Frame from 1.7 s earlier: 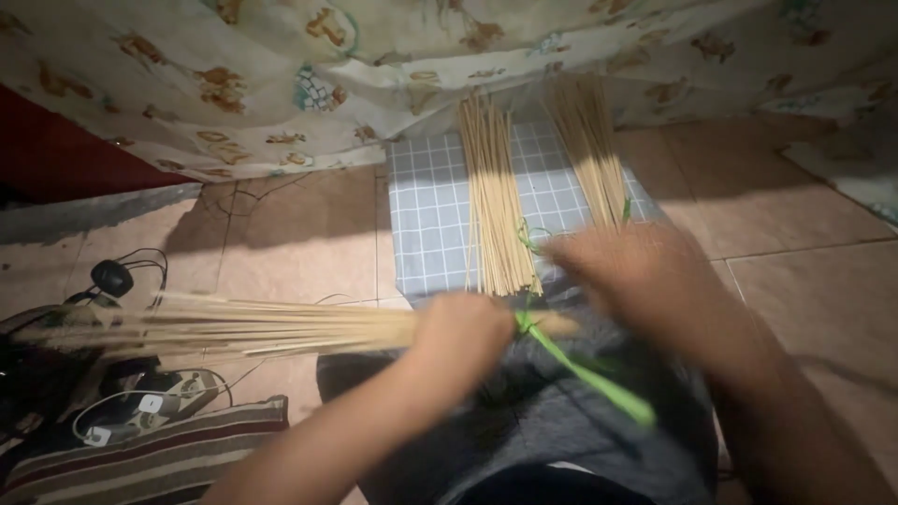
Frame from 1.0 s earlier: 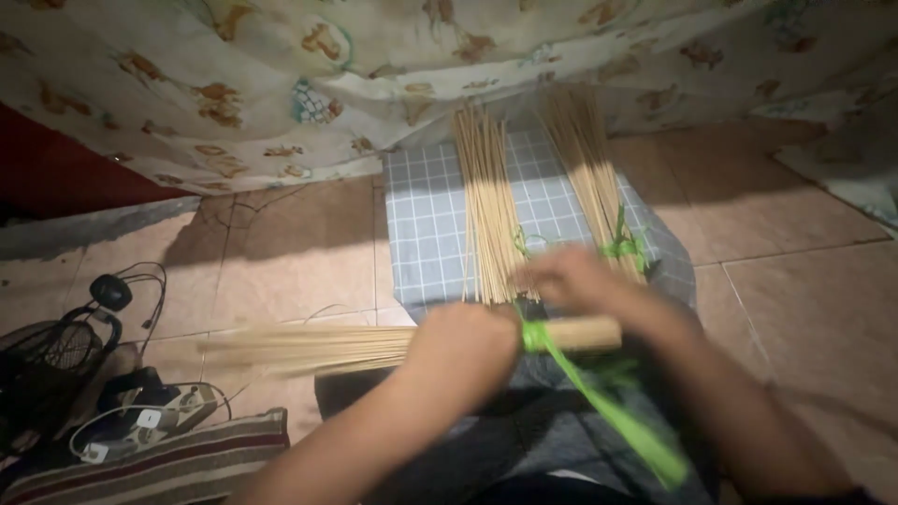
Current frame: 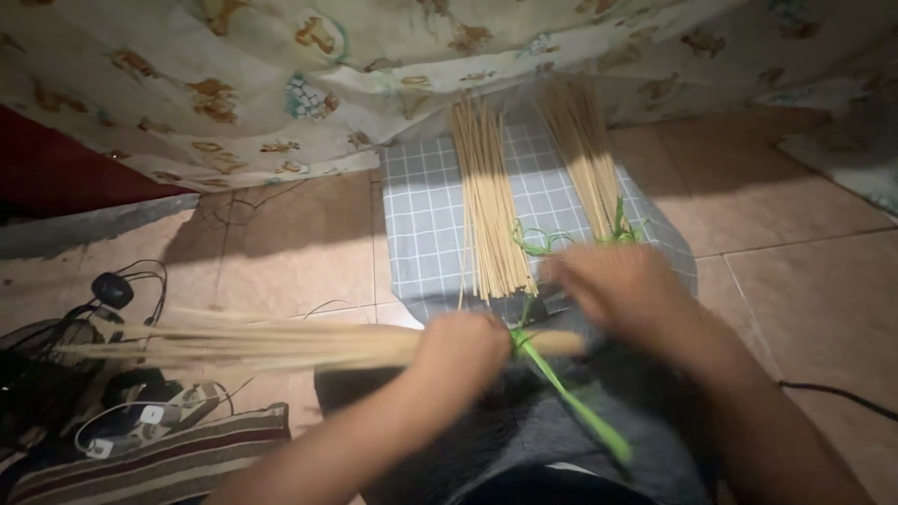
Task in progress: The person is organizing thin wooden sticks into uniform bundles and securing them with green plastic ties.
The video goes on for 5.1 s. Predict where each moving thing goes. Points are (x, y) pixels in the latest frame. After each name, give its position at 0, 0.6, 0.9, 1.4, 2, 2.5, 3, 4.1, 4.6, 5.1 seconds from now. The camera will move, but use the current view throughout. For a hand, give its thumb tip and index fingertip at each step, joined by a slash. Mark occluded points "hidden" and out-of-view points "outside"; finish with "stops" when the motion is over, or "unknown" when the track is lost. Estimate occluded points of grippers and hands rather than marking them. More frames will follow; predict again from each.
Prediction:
bundle of thin wooden sticks: (344, 345) (397, 368) (413, 410) (491, 352) (482, 328) (483, 342) (482, 341) (478, 343) (472, 345) (470, 339)
green plastic tie: (522, 339) (534, 351) (494, 287) (517, 253) (501, 234) (510, 225) (514, 228) (503, 229) (501, 232) (486, 237)
left hand: (481, 333)/(483, 341) (509, 358)/(496, 348) (503, 281)/(504, 321) (514, 243)/(515, 238) (494, 226)/(495, 220) (504, 241)/(514, 234) (508, 237)/(510, 234) (509, 235)/(506, 241) (492, 242)/(505, 233) (485, 243)/(488, 257)
right hand: (552, 269)/(566, 282) (534, 290)/(531, 297) (524, 330)/(526, 346) (531, 254)/(536, 274) (520, 233)/(516, 223) (519, 231)/(522, 222) (513, 241)/(514, 230) (506, 231)/(500, 229) (502, 230)/(497, 234) (483, 260)/(489, 241)

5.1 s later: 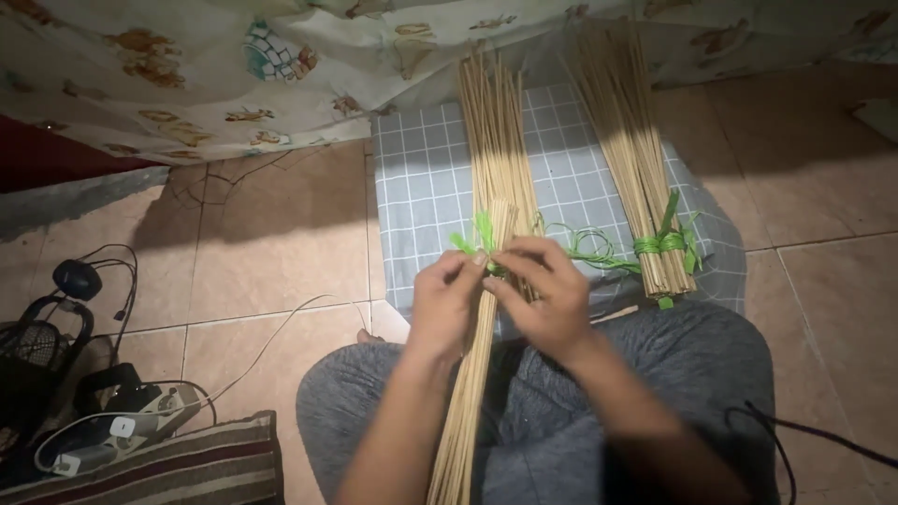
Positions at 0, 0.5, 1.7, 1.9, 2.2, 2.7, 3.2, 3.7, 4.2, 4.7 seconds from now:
bundle of thin wooden sticks: (470, 379) (475, 391) (620, 299) (739, 129) (722, 144) (641, 125) (638, 145) stops
green plastic tie: (488, 257) (493, 263) (775, 187) (830, 374) (743, 321) (699, 276) (658, 234) stops
green plastic tie: (596, 252) (596, 252) (596, 252) (596, 252) (596, 252) (596, 252) (593, 211) (602, 230) stops
left hand: (487, 255)/(491, 274) (499, 262)/(498, 274) (447, 262)/(442, 217) (431, 235)/(429, 210) (496, 251)/(474, 232) (476, 264)/(461, 258) (488, 268)/(476, 252) (487, 265)/(481, 257) (510, 273)/(513, 259) (508, 275)/(518, 263)
right hand: (485, 277)/(492, 254) (509, 269)/(518, 291) (808, 221)/(792, 189) (798, 291)/(808, 290) (711, 250)/(740, 238) (660, 216)/(668, 203) (585, 224)/(588, 221) (525, 259)/(544, 239) (525, 260)/(530, 242) (527, 269)/(533, 248)

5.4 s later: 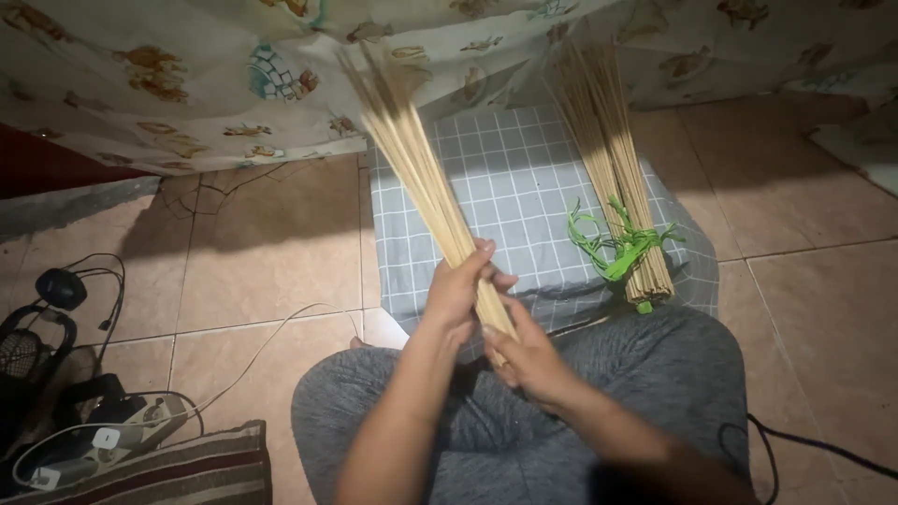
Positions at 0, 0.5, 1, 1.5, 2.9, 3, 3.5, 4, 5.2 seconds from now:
bundle of thin wooden sticks: (436, 205) (606, 103) (577, 96) (549, 95) (529, 119) (574, 110) (487, 113) (479, 128) (332, 139)
green plastic tie: (588, 237) (588, 237) (588, 237) (588, 237) (588, 237) (588, 237) (563, 219) (520, 251) (744, 255)
left hand: (488, 244)/(485, 247) (533, 250)/(527, 241) (523, 236)/(514, 233) (517, 238)/(507, 238) (520, 250)/(523, 236) (523, 246)/(525, 244) (498, 218)/(495, 226) (513, 236)/(505, 240) (421, 209)/(426, 203)
right hand: (486, 327)/(486, 296) (487, 215)/(512, 135) (475, 206)/(480, 213) (457, 201)/(470, 197) (473, 269)/(540, 125) (468, 203)/(492, 144) (547, 233)/(566, 223) (530, 252)/(524, 249) (817, 278)/(809, 276)

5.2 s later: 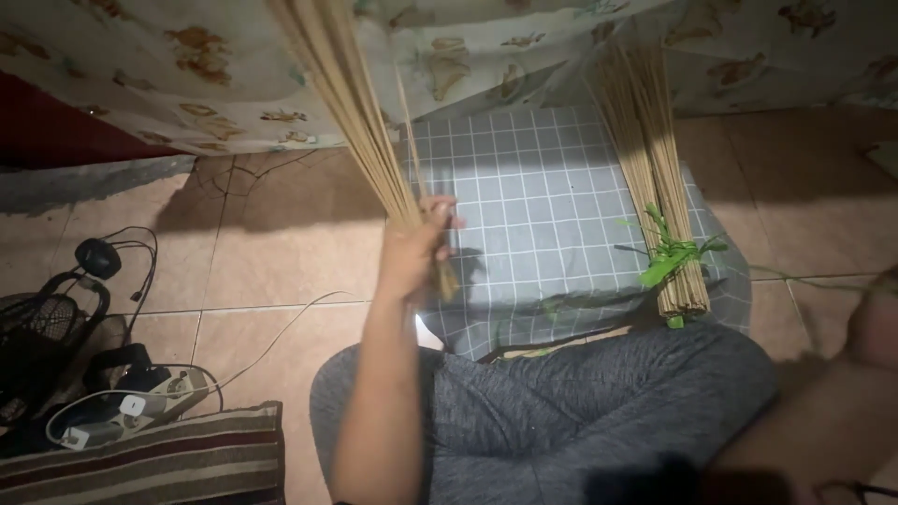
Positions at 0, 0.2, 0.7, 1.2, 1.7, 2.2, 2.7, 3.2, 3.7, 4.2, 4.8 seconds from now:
bundle of thin wooden sticks: (368, 133) (431, 138) (638, 142) (566, 116) (353, 160) (392, 160) (372, 270) (381, 317) (372, 330) (390, 322) (359, 345)
green plastic tie: (779, 275) (703, 249) (568, 161) (775, 181) (544, 232) (567, 241) (539, 266) (575, 253) (577, 263) (521, 232) (555, 333)
left hand: (449, 207)/(454, 201) (517, 244)/(523, 232) (555, 284)/(551, 279) (540, 228)/(536, 241) (483, 208)/(535, 228) (546, 232)/(536, 232) (502, 299)/(499, 292) (532, 337)/(518, 272) (540, 348)/(521, 300) (517, 281)/(504, 276) (509, 330)/(501, 330)
right hand: (856, 306)/(847, 303) (775, 280)/(757, 286) (526, 249)/(543, 206) (705, 203)/(720, 181) (517, 291)/(522, 264) (512, 296)/(526, 293) (528, 317)/(538, 314) (670, 299)/(528, 246) (570, 294)/(540, 288) (559, 316)/(545, 301) (571, 221)/(567, 230)

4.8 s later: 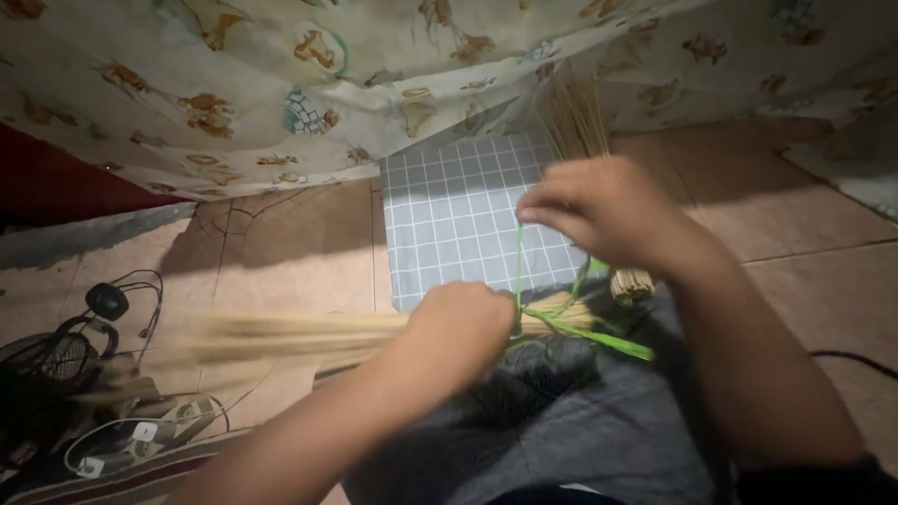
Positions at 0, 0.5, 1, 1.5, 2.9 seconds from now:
bundle of thin wooden sticks: (358, 339) (368, 342) (338, 347) (373, 367) (323, 344)
green plastic tie: (522, 309) (528, 307) (492, 283) (542, 345) (526, 334)
left hand: (490, 320)/(484, 322) (488, 333)/(481, 331) (469, 293)/(463, 296) (514, 351)/(501, 348) (482, 339)/(492, 308)
right hand: (533, 220)/(531, 227) (534, 304)/(539, 303) (534, 377)/(531, 370) (522, 280)/(518, 282) (578, 342)/(563, 330)

